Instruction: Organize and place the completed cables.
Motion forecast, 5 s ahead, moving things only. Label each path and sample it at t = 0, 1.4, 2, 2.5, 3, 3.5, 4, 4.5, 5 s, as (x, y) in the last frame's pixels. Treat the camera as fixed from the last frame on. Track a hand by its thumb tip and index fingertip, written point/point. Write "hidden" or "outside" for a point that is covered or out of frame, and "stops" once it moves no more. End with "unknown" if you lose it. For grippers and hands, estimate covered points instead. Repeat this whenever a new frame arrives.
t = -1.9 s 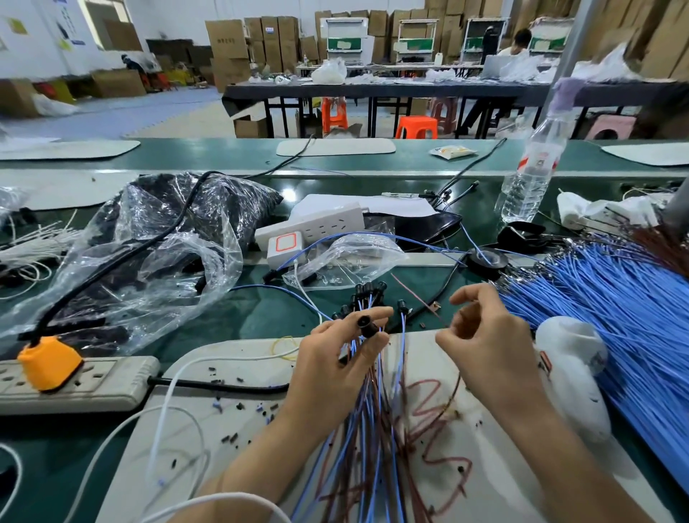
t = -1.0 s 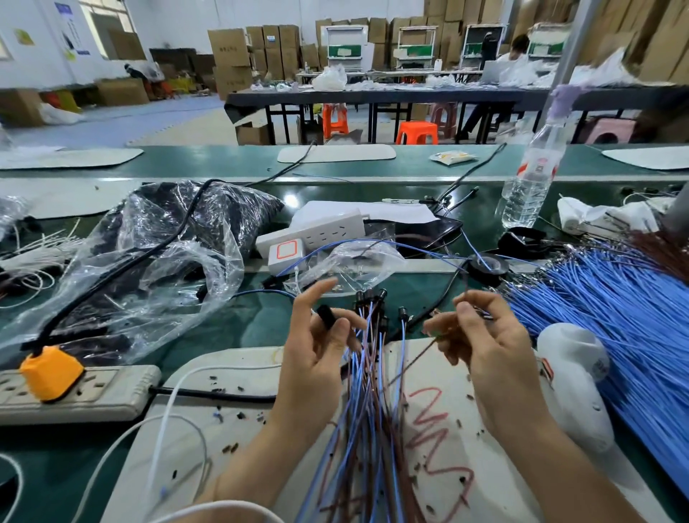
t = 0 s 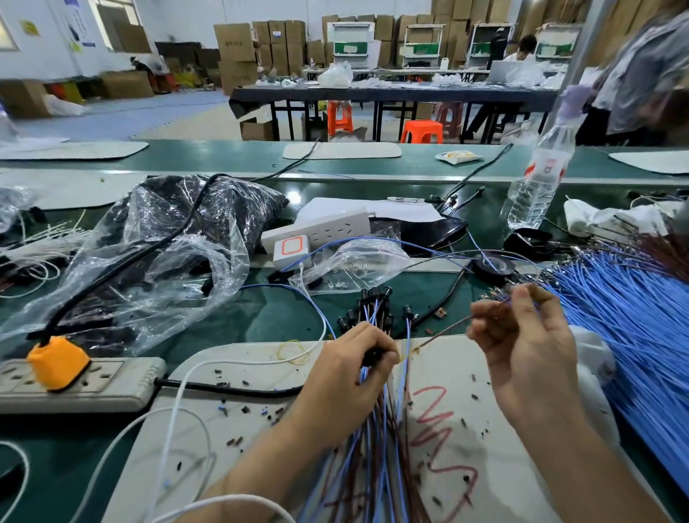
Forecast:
black connector socket with blue wire: (372, 356) (386, 345) (393, 353) (377, 337) (274, 284) (290, 285) (325, 304) (396, 348) (399, 353)
brown wire: (490, 310) (488, 306) (461, 297) (402, 273) (325, 343) (356, 394) (374, 356) (412, 386) (415, 391)
left hand: (392, 349)/(395, 356) (388, 352)/(407, 334) (399, 358)/(409, 335) (400, 351)/(382, 335) (270, 278)/(274, 254) (295, 291)/(295, 278) (337, 307)/(333, 287) (411, 352)/(402, 337) (414, 358)/(405, 342)
right hand: (517, 285)/(514, 290) (479, 307)/(445, 308) (409, 325)/(388, 336) (376, 359)/(377, 325) (389, 408)/(363, 388) (416, 376)/(395, 383) (387, 367)/(398, 382) (390, 361)/(391, 354) (387, 364)/(386, 352)

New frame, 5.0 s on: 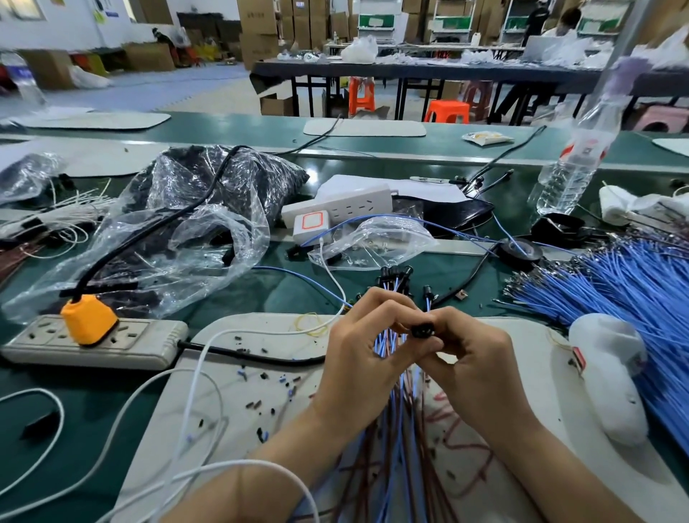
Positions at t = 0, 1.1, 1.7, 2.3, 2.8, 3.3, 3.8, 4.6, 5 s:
black connector socket with blue wire: (422, 330) (426, 337) (428, 338) (415, 327) (417, 329) (420, 333) (419, 336) (392, 298) (381, 292)
brown wire: (436, 369) (435, 373) (450, 362) (451, 352) (453, 350) (453, 352) (449, 355) (454, 337) (413, 325)
left hand: (438, 335)/(429, 320) (437, 343)/(431, 323) (433, 339)/(427, 322) (425, 326)/(412, 322) (430, 329)/(416, 325) (429, 332)/(417, 324) (427, 335)/(413, 328) (400, 306)/(403, 276) (388, 299)/(392, 277)
right hand: (408, 341)/(407, 328) (407, 351)/(399, 339) (409, 332)/(404, 328) (406, 328)/(413, 324) (411, 329)/(416, 323) (415, 328)/(409, 320) (408, 333)/(404, 328) (404, 259)/(381, 251) (361, 260)/(353, 262)

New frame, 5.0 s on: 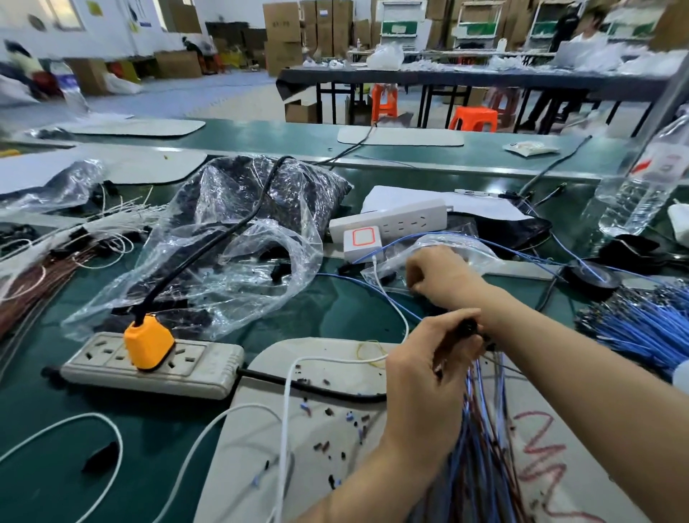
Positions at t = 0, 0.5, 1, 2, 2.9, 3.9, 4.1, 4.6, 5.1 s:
black connector socket with blue wire: (466, 328) (495, 342) (507, 360) (519, 371) (507, 358) (505, 371) (506, 370) (505, 361) (512, 372)
brown wire: (508, 369) (543, 387) (532, 388) (570, 430) hidden hidden hidden hidden hidden
small clear plastic insert: hidden (514, 324) (525, 353) (533, 362) (536, 357) (530, 369) (534, 374) (527, 363) (533, 370)
left hand: (475, 337)/(480, 312) (498, 360)/(499, 334) (512, 369)/(513, 356) (524, 380)/(523, 372) (509, 363)/(512, 347) (508, 375)/(512, 356) stops
right hand: (418, 282)/(409, 283) (515, 328)/(516, 316) (531, 358)/(525, 357) (532, 369)/(535, 361) (533, 365)/(543, 351) (526, 372)/(538, 371) (532, 367)/(554, 370) (531, 363)/(543, 361) (527, 374)/(543, 382)

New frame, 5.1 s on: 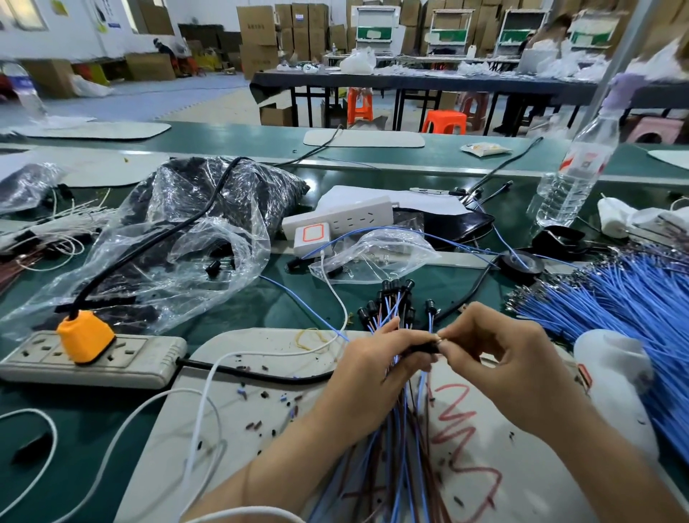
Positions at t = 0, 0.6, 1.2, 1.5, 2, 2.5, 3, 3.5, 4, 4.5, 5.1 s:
black connector socket with blue wire: (427, 347) (434, 356) (429, 353) (435, 358) (434, 372) (429, 349) (416, 336) (420, 346) (424, 351) (431, 359) (431, 362)
brown wire: hidden (446, 386) (451, 406) (453, 405) (449, 388) (445, 371) hidden hidden hidden hidden hidden
small clear plastic insert: (440, 343) (443, 355) (440, 354) (446, 356) (442, 368) (447, 336) (438, 330) (432, 342) (437, 347) (443, 354) (441, 359)
left hand: (422, 346)/(431, 333) (435, 358)/(435, 348) (430, 354)/(433, 347) (431, 357)/(438, 352) (433, 372)/(439, 372) (426, 348)/(431, 355) (418, 342)/(427, 327) (414, 348)/(424, 330) (420, 352)/(427, 334) (429, 363)/(433, 351) (426, 362)/(430, 358)
right hand: (438, 347)/(445, 351) (442, 349)/(446, 350) (446, 357)/(448, 355) (449, 359)/(448, 359) (443, 371)/(446, 373) (444, 338)/(458, 341) (450, 331)/(440, 327) (432, 348)/(432, 341) (438, 348)/(441, 350) (439, 366)/(452, 363) (443, 364)/(451, 368)

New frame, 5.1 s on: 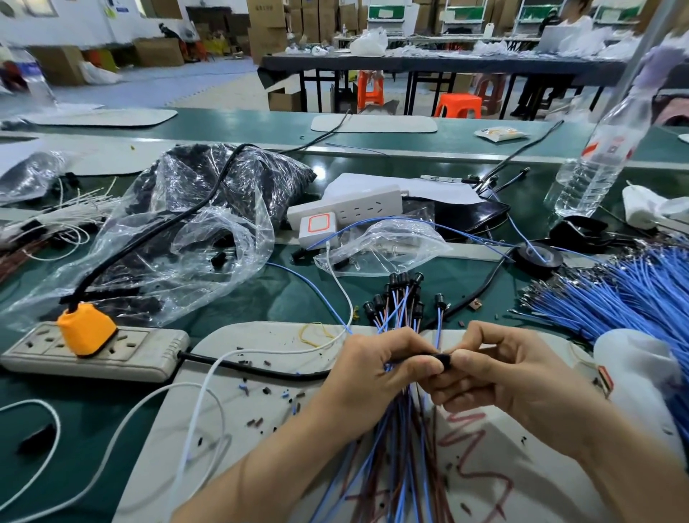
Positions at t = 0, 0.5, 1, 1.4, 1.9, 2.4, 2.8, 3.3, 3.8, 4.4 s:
black connector socket with blue wire: (439, 361) (436, 350) (435, 348) (437, 346) (436, 347) (437, 352) (437, 356) (429, 343) (423, 331) (425, 329)
small clear plastic insert: (450, 359) (447, 349) (447, 347) (448, 344) (447, 346) (449, 351) (447, 354) (446, 341) (462, 323) (443, 332)
left hand: (434, 360)/(438, 357) (438, 353)/(440, 343) (434, 352)/(435, 343) (432, 345)/(435, 343) (434, 350)/(438, 343) (438, 358)/(440, 344) (436, 362)/(440, 350) (435, 348)/(434, 326) (426, 329)/(429, 312) (418, 327)/(432, 313)
right hand: (451, 364)/(461, 368) (451, 352)/(454, 356) (451, 350)/(454, 357) (451, 350)/(455, 357) (452, 355)/(449, 355) (451, 358)/(454, 357) (449, 363)/(450, 366) (447, 346)/(455, 349) (477, 328)/(478, 329) (453, 342)/(451, 331)

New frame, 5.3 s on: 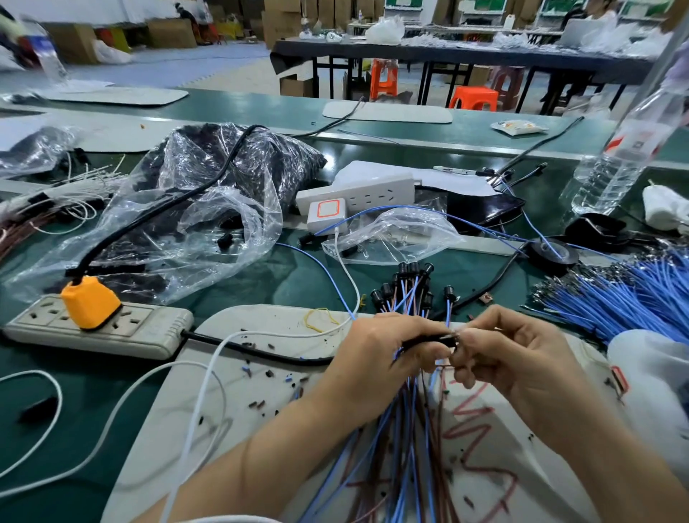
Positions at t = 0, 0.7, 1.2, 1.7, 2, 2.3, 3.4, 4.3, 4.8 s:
black connector socket with blue wire: (442, 341) (442, 346) (441, 348) (441, 353) (440, 336) (442, 340) (433, 338) (429, 326) (431, 324)
brown wire: (447, 367) (437, 379) (443, 390) (472, 418) (494, 439) (505, 457) (505, 462) (495, 478) (499, 505)
small clear plastic insert: (455, 339) (455, 347) (454, 348) (452, 351) (454, 335) (458, 339) (448, 340) (446, 326) (453, 323)
left hand: (446, 337)/(449, 321) (438, 344)/(438, 328) (440, 344)/(438, 333) (442, 359)/(441, 349) (436, 337)/(440, 331) (436, 342)/(446, 319) (443, 338)/(446, 328) (426, 332)/(430, 315) (420, 326)/(439, 314)
right hand: (460, 343)/(465, 348) (454, 362)/(469, 359) (454, 362)/(460, 364) (455, 362)/(456, 365) (460, 347)/(459, 349) (467, 347)/(452, 336) (449, 346)/(419, 343) (442, 336)/(442, 326) (463, 325)/(456, 321)

